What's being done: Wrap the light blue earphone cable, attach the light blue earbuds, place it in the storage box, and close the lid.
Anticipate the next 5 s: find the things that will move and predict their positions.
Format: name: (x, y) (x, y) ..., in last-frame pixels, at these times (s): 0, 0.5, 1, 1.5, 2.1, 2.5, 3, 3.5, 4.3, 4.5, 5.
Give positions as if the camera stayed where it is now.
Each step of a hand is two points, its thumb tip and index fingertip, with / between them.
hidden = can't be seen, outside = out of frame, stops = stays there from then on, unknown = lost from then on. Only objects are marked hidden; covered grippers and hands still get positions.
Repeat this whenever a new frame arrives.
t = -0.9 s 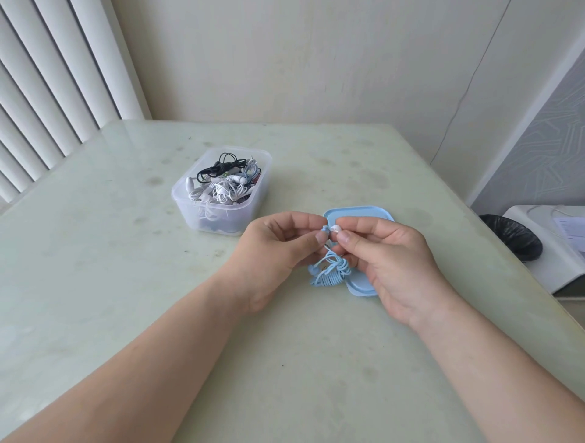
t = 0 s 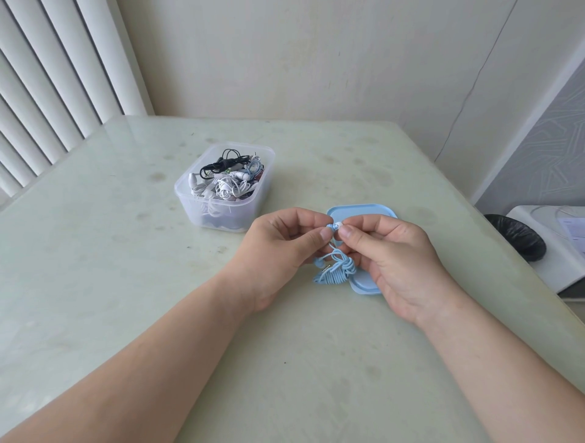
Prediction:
light blue earphones: (335, 265) (336, 266) (335, 262) (331, 266) (340, 250) (351, 231) (225, 151) (255, 148) (260, 174) (262, 182) (262, 182)
light blue box lid: (366, 245) (366, 245) (366, 245) (366, 245) (366, 245) (366, 245) (366, 245) (366, 245) (366, 245) (380, 244) (339, 166)
left hand: (327, 236)/(331, 232) (328, 238)/(329, 236) (324, 232)/(326, 228) (320, 229)/(332, 210) (317, 227)/(321, 224) (335, 221)/(340, 227) (222, 159)/(226, 154) (248, 153)/(254, 153) (279, 165)/(292, 178) (373, 281)/(365, 265) (406, 226)/(352, 200)
right hand: (342, 233)/(341, 229) (341, 235)/(340, 232) (349, 232)/(338, 225) (340, 241)/(326, 216) (323, 266)/(336, 248) (343, 218)/(344, 220) (263, 150)/(265, 160) (265, 206)/(269, 207) (401, 210)/(390, 211) (417, 233)/(437, 245) (356, 169)/(371, 192)

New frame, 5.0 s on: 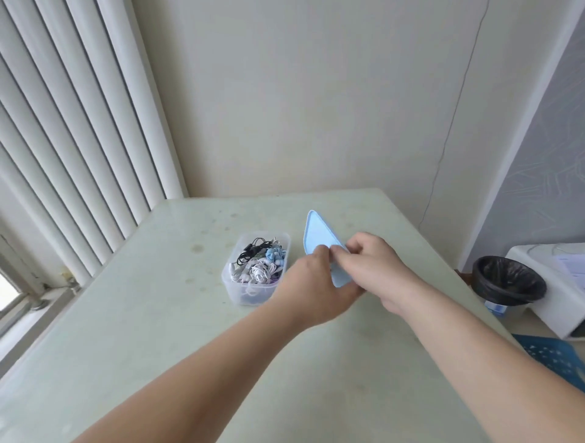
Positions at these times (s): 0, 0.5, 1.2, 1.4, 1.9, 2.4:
light blue box lid: (324, 243) (260, 251) (258, 255) stops
left hand: (366, 281)/(335, 264) (241, 262)/(242, 247) (222, 259)/(226, 266) (216, 260)/(226, 267) (213, 268)/(224, 269) (224, 264)/(237, 249)
right hand: (334, 245)/(346, 258) (285, 243)/(292, 238) (283, 246)/(282, 231) (284, 247)/(285, 229) (282, 248)/(281, 229) (283, 247)/(273, 230)

